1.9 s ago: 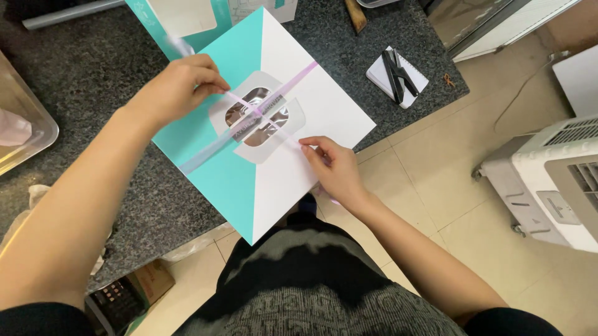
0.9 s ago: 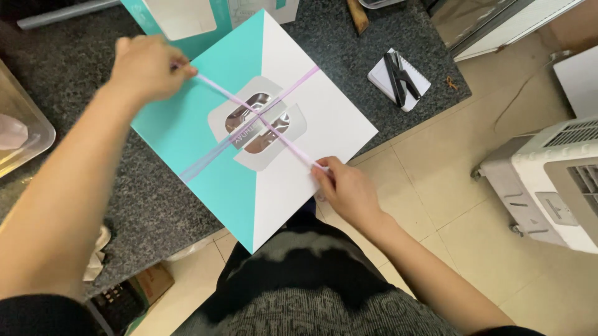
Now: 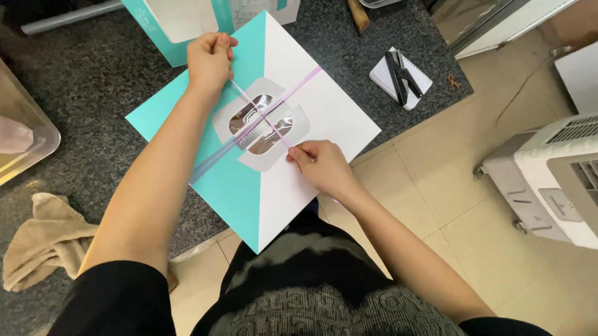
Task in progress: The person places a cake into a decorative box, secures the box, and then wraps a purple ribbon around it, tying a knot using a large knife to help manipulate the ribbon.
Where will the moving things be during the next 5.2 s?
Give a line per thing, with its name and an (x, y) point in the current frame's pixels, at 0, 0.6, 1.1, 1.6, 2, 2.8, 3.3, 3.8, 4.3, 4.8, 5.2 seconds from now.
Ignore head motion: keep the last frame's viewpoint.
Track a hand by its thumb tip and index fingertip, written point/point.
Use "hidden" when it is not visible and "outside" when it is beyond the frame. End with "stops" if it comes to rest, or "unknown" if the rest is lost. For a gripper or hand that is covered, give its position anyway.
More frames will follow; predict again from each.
purple ribbon: (263, 117) (265, 124) (276, 114) (264, 122) (279, 118) (307, 96) (292, 72) (313, 36) (259, 40) (257, 27) (255, 32)
large knife with wooden handle: (358, 13) (358, 13) (358, 13) (358, 13) (358, 13) (358, 13) (358, 13) (358, 13) outside outside (399, 23)
left hand: (228, 35)/(237, 45) (192, 45)/(201, 64) (308, 154)/(319, 140) (358, 220)/(368, 194) (328, 220)/(340, 189) (313, 206)/(320, 173) (321, 185)/(320, 161) (303, 16)/outside (327, 21)/(320, 25) (340, 14)/(331, 15) (360, 7)/(350, 11)
right hand: (292, 152)/(291, 161) (323, 175)/(314, 181) (350, 190)/(344, 186) (338, 190)/(333, 191) (353, 206)/(349, 201) outside outside outside (343, 4)/outside (348, 49)/(365, 26) (414, 98)/(408, 85)

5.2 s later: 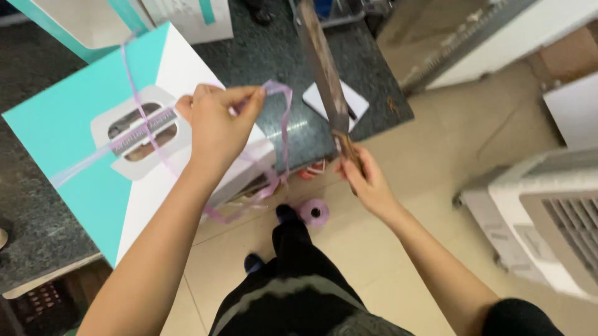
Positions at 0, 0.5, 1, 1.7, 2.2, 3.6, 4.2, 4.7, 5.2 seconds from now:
teal and white cake box: (142, 138) (142, 138) (142, 138) (142, 138) (142, 138) (46, 179) (60, 180) (69, 181) (62, 186)
purple ribbon: (149, 127) (139, 196) (190, 234) (191, 237) (153, 234) outside outside outside outside
large knife with wooden handle: (328, 89) (313, 224) (339, 222) (343, 254) (419, 239) (119, 147) stops
left hand: (264, 95)/(258, 95) (313, 157)/(309, 148) (201, 256)/(203, 249) (318, 232)/(320, 227) (334, 210)/(289, 181) (139, 186)/(128, 166) (147, 205)/(118, 164) (115, 167)/(92, 158) (128, 204)/(115, 193)
right hand: (346, 163)/(343, 147) (329, 292)/(326, 269) (350, 282)/(346, 262) (360, 319)/(352, 296) (413, 287)/(405, 286) (159, 177)/(146, 156) (151, 196)/(147, 162) (142, 146)/(160, 126) (132, 179)/(134, 165)

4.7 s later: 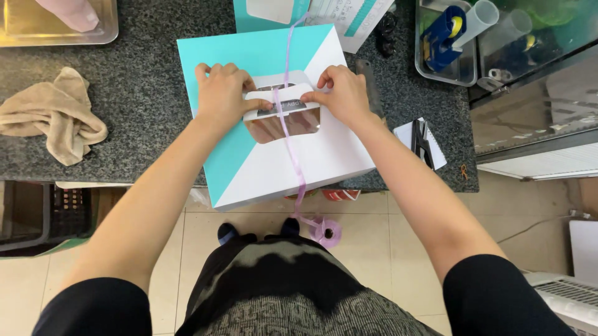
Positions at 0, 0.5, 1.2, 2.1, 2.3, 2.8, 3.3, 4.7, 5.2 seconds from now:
teal and white cake box: (278, 112) (301, 115) (301, 115) (301, 115) (301, 115) (301, 115) (232, 56) (211, 96) (213, 103)
purple ribbon: (279, 103) (283, 117) (277, 128) (311, 152) (302, 147) (270, 140) (238, 99) (222, 95) (222, 103)
left hand: (270, 112)/(249, 96) (287, 151)/(268, 137) unknown
right hand: (301, 102)/(323, 90) (290, 130)/(287, 117) (277, 149)/(284, 146) outside/(593, 292) (554, 264)/(546, 256) (325, 196)/(316, 194) (346, 137)/(342, 137) (313, 111)/(306, 92) (312, 96)/(307, 94)

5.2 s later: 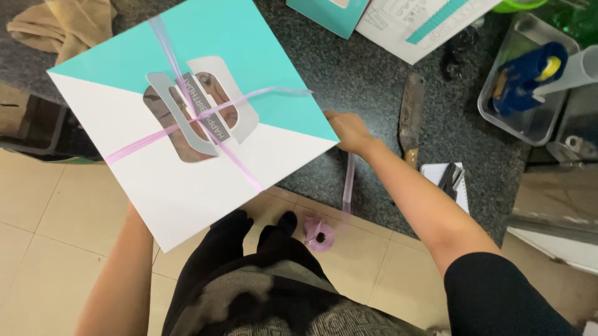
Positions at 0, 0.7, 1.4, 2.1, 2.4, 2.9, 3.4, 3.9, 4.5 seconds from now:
teal and white cake box: (196, 114) (228, 142) (256, 116) (241, 107) stops
purple ribbon: (199, 119) (251, 143) (264, 121) (311, 108) (320, 115) (309, 125) (294, 109) (291, 111) (273, 104)
left hand: (164, 170)/(175, 162) (170, 174)/(197, 169) (194, 178)/(223, 174) (304, 90)/(307, 75) (303, 97)/(300, 88) (295, 109)/(298, 104) (285, 116)/(279, 116) (286, 107)/(291, 112) (253, 117)/(254, 124)
right hand: (324, 129)/(320, 125) (295, 80)/(297, 78) outside (338, 91)/(333, 96) (379, 72)/(368, 81) (318, 65)/(321, 58) (295, 102)/(291, 111) (293, 103)/(289, 111) (297, 99)/(298, 94)

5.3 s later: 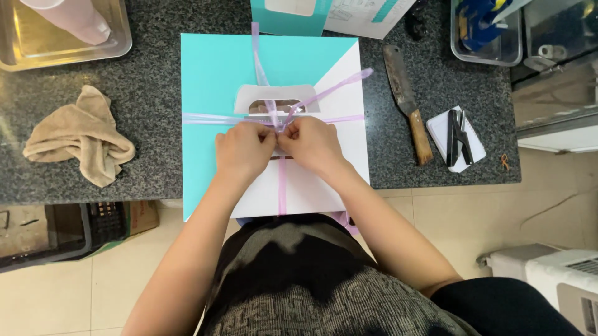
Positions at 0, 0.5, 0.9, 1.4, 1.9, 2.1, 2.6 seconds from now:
left hand: (272, 135)/(270, 140) (277, 133)/(275, 147) (278, 143)/(286, 143) (283, 133)/(280, 132) (281, 140)/(284, 134) (274, 138)/(280, 133) (263, 131)/(269, 131)
right hand: (280, 141)/(289, 147) (286, 142)/(297, 136) (290, 136)/(292, 141) (303, 131)/(302, 139) (284, 153)/(285, 165) (298, 127)/(288, 142) (275, 115)/(282, 119)

